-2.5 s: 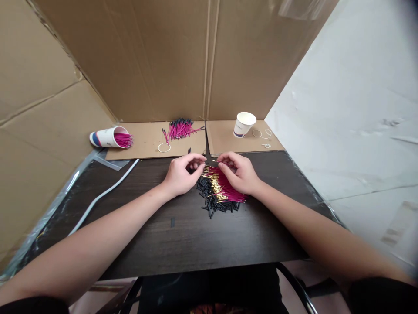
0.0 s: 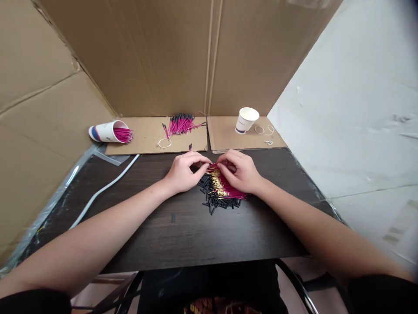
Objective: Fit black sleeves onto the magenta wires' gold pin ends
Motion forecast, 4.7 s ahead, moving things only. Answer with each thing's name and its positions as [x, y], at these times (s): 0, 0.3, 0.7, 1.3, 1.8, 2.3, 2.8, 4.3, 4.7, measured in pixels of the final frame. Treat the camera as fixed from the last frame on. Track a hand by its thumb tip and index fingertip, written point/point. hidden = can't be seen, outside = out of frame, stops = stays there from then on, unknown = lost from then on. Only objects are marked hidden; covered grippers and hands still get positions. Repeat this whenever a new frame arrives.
magenta wire with gold pin: [214, 164] [214, 164] [214, 165] [214, 165] [214, 164] [213, 164] [213, 164] [196, 150] [188, 151]
small black sleeve: hidden hidden hidden hidden hidden hidden hidden [196, 141] [188, 145]
left hand: [209, 164]/[211, 165] [209, 165]/[212, 166] [210, 165]/[212, 166] [211, 166]/[213, 166] [209, 164]/[210, 166] [209, 166]/[211, 165] [209, 165]/[211, 166] [197, 155]/[194, 163] [186, 157]/[185, 161]
right hand: [221, 164]/[219, 166] [220, 165]/[218, 167] [219, 165]/[217, 168] [218, 166]/[217, 168] [218, 165]/[217, 167] [219, 164]/[217, 167] [219, 164]/[218, 168] [219, 161]/[220, 157] [223, 160]/[223, 157]

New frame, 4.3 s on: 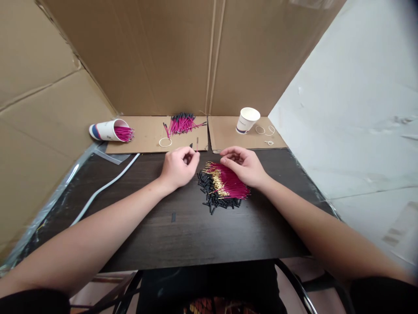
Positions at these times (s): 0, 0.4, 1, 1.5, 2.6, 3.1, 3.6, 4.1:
small black sleeve: [197, 140] [189, 145] [190, 146] [190, 146] [190, 146] [190, 146] [190, 146] hidden
left hand: [198, 154]/[194, 163] [186, 157]/[185, 161] [186, 158]/[184, 161] [188, 158]/[186, 159] [204, 176]/[204, 176] [206, 176]/[205, 175] [209, 171]/[207, 173] [209, 164]/[213, 160]
right hand: [220, 161]/[221, 156] [224, 160]/[224, 157] [222, 163]/[222, 160] [222, 165]/[222, 164] [224, 165]/[223, 167] [222, 166]/[221, 168] [224, 165]/[223, 168] [226, 180]/[227, 177]

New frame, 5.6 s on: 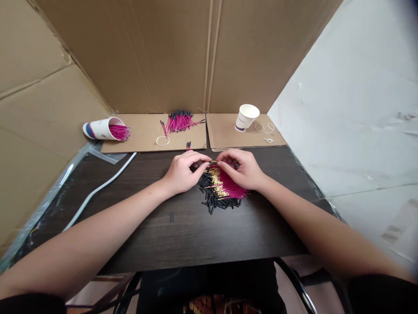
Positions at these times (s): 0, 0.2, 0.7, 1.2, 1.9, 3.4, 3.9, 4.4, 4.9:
small black sleeve: [212, 161] [212, 162] [213, 162] [213, 163] hidden hidden hidden [210, 159] [224, 150]
left hand: [208, 163]/[211, 163] [209, 164]/[211, 164] [209, 164]/[213, 165] [210, 166]/[214, 166] [210, 167]/[213, 166] [210, 167]/[213, 167] [210, 166]/[212, 166] [209, 166]/[207, 160] [213, 170]/[212, 172]

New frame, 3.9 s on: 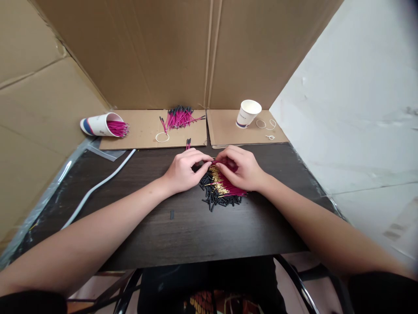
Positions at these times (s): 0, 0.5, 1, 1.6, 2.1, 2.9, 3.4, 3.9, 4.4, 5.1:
magenta wire with gold pin: [215, 160] [218, 155] [219, 154] [191, 148] [190, 147] [190, 144] hidden hidden hidden hidden
small black sleeve: hidden [211, 156] [225, 146] [191, 141] [190, 141] [190, 141] hidden hidden hidden hidden
small black sleeve: hidden hidden hidden hidden hidden hidden [209, 165] [207, 155] stops
left hand: [211, 163]/[213, 163] [209, 163]/[208, 157] [213, 167]/[212, 169] [193, 155]/[187, 162] [192, 157]/[187, 163] [210, 167]/[206, 167] [210, 168]/[210, 169] [204, 157]/[205, 159] [205, 155]/[205, 155] [207, 158]/[207, 158]
right hand: [219, 164]/[218, 164] [222, 156]/[221, 158] [218, 158]/[220, 160] [223, 158]/[222, 155] [224, 159]/[224, 161] [229, 153]/[229, 157] [226, 152]/[224, 154] [225, 153]/[224, 156] [224, 156]/[223, 160] [222, 158]/[220, 161]

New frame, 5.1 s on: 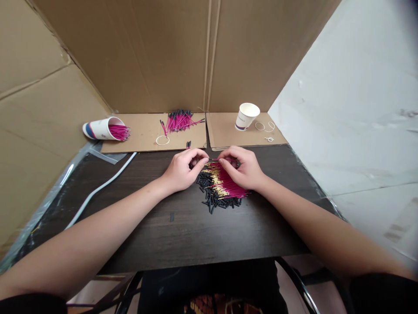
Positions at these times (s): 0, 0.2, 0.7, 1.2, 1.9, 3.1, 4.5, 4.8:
small black sleeve: [208, 159] [209, 159] [209, 160] [209, 160] [209, 161] [222, 151] hidden hidden

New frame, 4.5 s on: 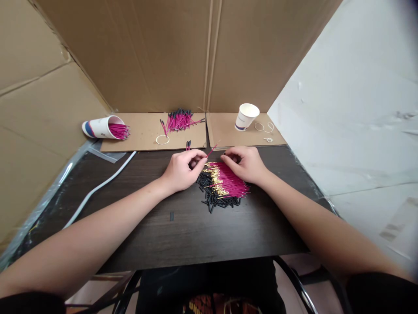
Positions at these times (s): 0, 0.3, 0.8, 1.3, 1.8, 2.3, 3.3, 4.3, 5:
magenta wire with gold pin: hidden [215, 163] [221, 154] [224, 148] [220, 152] [217, 156] [214, 161] [213, 161] [217, 158]
small black sleeve: hidden hidden hidden [208, 172] [205, 156] [207, 156] [209, 160] [206, 161] [223, 149]
left hand: [206, 160]/[207, 159] [208, 163]/[208, 164] [208, 171]/[208, 170] [207, 174]/[208, 176] [204, 158]/[203, 159] [205, 158]/[204, 158] [207, 163]/[207, 163] [209, 167]/[208, 154] [213, 169]/[211, 171]
right hand: [222, 157]/[224, 162] [220, 163]/[221, 163] [226, 149]/[225, 154] [227, 149]/[221, 151] [224, 155]/[222, 156] [222, 158]/[221, 160] [220, 161]/[219, 164] [220, 159]/[218, 162] [217, 158]/[218, 164]

